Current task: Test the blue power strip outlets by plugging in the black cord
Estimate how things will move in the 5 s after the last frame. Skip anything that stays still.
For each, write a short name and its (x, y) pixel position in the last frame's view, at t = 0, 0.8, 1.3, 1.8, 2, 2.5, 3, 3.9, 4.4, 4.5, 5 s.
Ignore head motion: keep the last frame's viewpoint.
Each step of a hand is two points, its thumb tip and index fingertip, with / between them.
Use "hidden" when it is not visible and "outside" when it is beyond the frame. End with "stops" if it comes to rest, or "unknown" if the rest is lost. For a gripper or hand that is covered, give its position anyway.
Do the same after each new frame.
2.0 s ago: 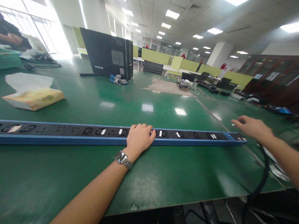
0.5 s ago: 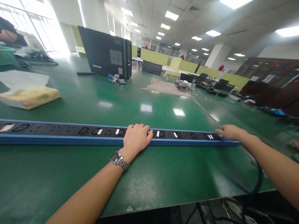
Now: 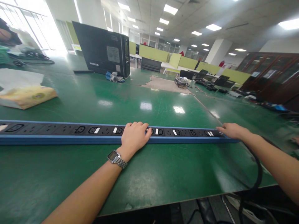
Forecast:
black power cord with plug: (259, 168) (243, 169) (238, 175) (213, 162) (203, 164) (202, 166) (188, 170) (152, 179) (152, 175) (153, 174) (116, 190)
left hand: (150, 129)/(148, 128) (151, 129)/(148, 128) (151, 129)/(148, 129) (151, 129)/(148, 130) (151, 129)/(148, 129) (151, 129)/(148, 129) (151, 129)/(149, 127) (137, 122)/(137, 134) (144, 129)/(145, 142) (135, 123)/(138, 137) (104, 128)/(96, 144)
right hand: (216, 128)/(222, 132) (199, 125)/(206, 131) (195, 129)/(202, 132) (175, 121)/(183, 129) (165, 127)/(173, 132) (165, 127)/(169, 128) unknown

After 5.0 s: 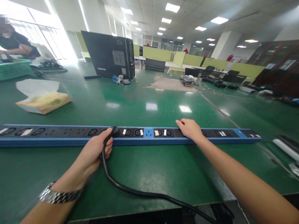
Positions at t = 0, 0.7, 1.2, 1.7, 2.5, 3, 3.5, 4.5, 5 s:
black power cord with plug: (128, 189) (159, 177) (163, 177) (201, 163) (203, 171) (232, 159) (247, 166) (268, 164) (279, 171)
left hand: (114, 129)/(108, 145) (152, 128)/(149, 145) (154, 124)/(150, 143) (175, 127)/(171, 128) (154, 129)/(151, 129) stops
right hand: (177, 120)/(180, 128) (177, 121)/(180, 128) (183, 116)/(184, 123) (181, 120)/(180, 126) (180, 132)/(177, 126) (200, 118)/(198, 114) (213, 129)/(210, 127) (239, 123)/(240, 122) (243, 131)/(243, 131)

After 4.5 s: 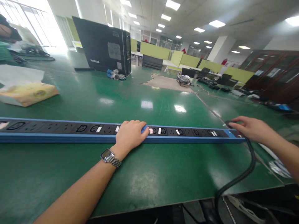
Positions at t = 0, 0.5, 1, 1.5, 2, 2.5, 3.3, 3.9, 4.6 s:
black power cord with plug: (253, 163) (262, 169) (261, 169) (260, 172) (249, 166) (241, 167) (204, 166) (202, 171) (195, 155)
left hand: (149, 127)/(146, 126) (148, 127)/(146, 126) (148, 127)/(146, 126) (148, 127)/(146, 126) (148, 127)/(146, 126) (149, 128)/(146, 127) (149, 128)/(146, 127) (148, 128)/(146, 127) (183, 102)/(185, 112)
right hand: (230, 124)/(231, 124) (233, 132)/(233, 132) (230, 130)/(230, 129) (228, 132)/(228, 130) (217, 126)/(216, 127) (208, 129)/(208, 130) (175, 124)/(177, 127) (173, 127)/(176, 128) unknown

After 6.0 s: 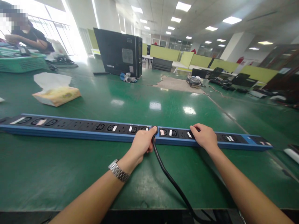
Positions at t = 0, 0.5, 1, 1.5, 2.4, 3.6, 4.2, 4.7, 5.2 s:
black power cord with plug: (167, 174) (174, 162) (139, 185) (164, 179) (166, 175) (169, 175) (196, 178) (214, 169) (212, 172)
left hand: (158, 126)/(155, 143) (143, 114)/(146, 125) (124, 126)/(118, 137) (154, 127)/(147, 143) (158, 127)/(153, 142) (158, 128)/(151, 142) (187, 129)/(189, 142) (163, 126)/(161, 124) (161, 128)/(157, 128)
right hand: (192, 126)/(192, 129) (192, 126)/(192, 129) (192, 126)/(192, 129) (192, 126)/(192, 129) (192, 126)/(191, 129) (192, 126)/(191, 129) (196, 122)/(193, 128) (187, 127)/(185, 129) (194, 120)/(191, 123)

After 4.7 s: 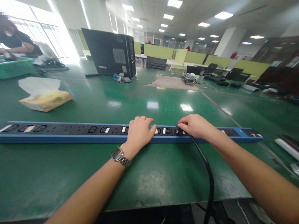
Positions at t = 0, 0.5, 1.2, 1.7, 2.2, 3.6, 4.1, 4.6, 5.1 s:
black power cord with plug: (207, 164) (203, 167) (243, 163) (238, 170) (275, 166) hidden (285, 171) (282, 175) (280, 172)
right hand: (180, 124)/(178, 127) (185, 118)/(184, 120) (213, 125)/(211, 127) (212, 130)/(211, 130) (239, 126)/(238, 127) unknown

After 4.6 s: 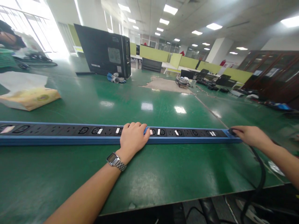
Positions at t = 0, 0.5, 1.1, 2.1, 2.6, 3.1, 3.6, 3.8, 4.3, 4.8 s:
black power cord with plug: (263, 171) (261, 169) (249, 169) (213, 167) (209, 167) (200, 165) (193, 163) (193, 163) (168, 160) (156, 174)
left hand: (149, 128)/(146, 128) (149, 128)/(146, 128) (149, 128)/(146, 129) (150, 128)/(146, 129) (149, 128)/(146, 128) (149, 128)/(146, 128) (150, 129)/(151, 130) (172, 139)/(173, 144) (149, 109)/(153, 122) (147, 128)/(147, 142)
right hand: (234, 129)/(232, 128) (227, 129)/(225, 128) (217, 129)/(215, 128) (178, 126)/(176, 127) (175, 125)/(176, 127) (174, 125)/(174, 127) (175, 119)/(178, 127) (178, 121)/(179, 127) stops

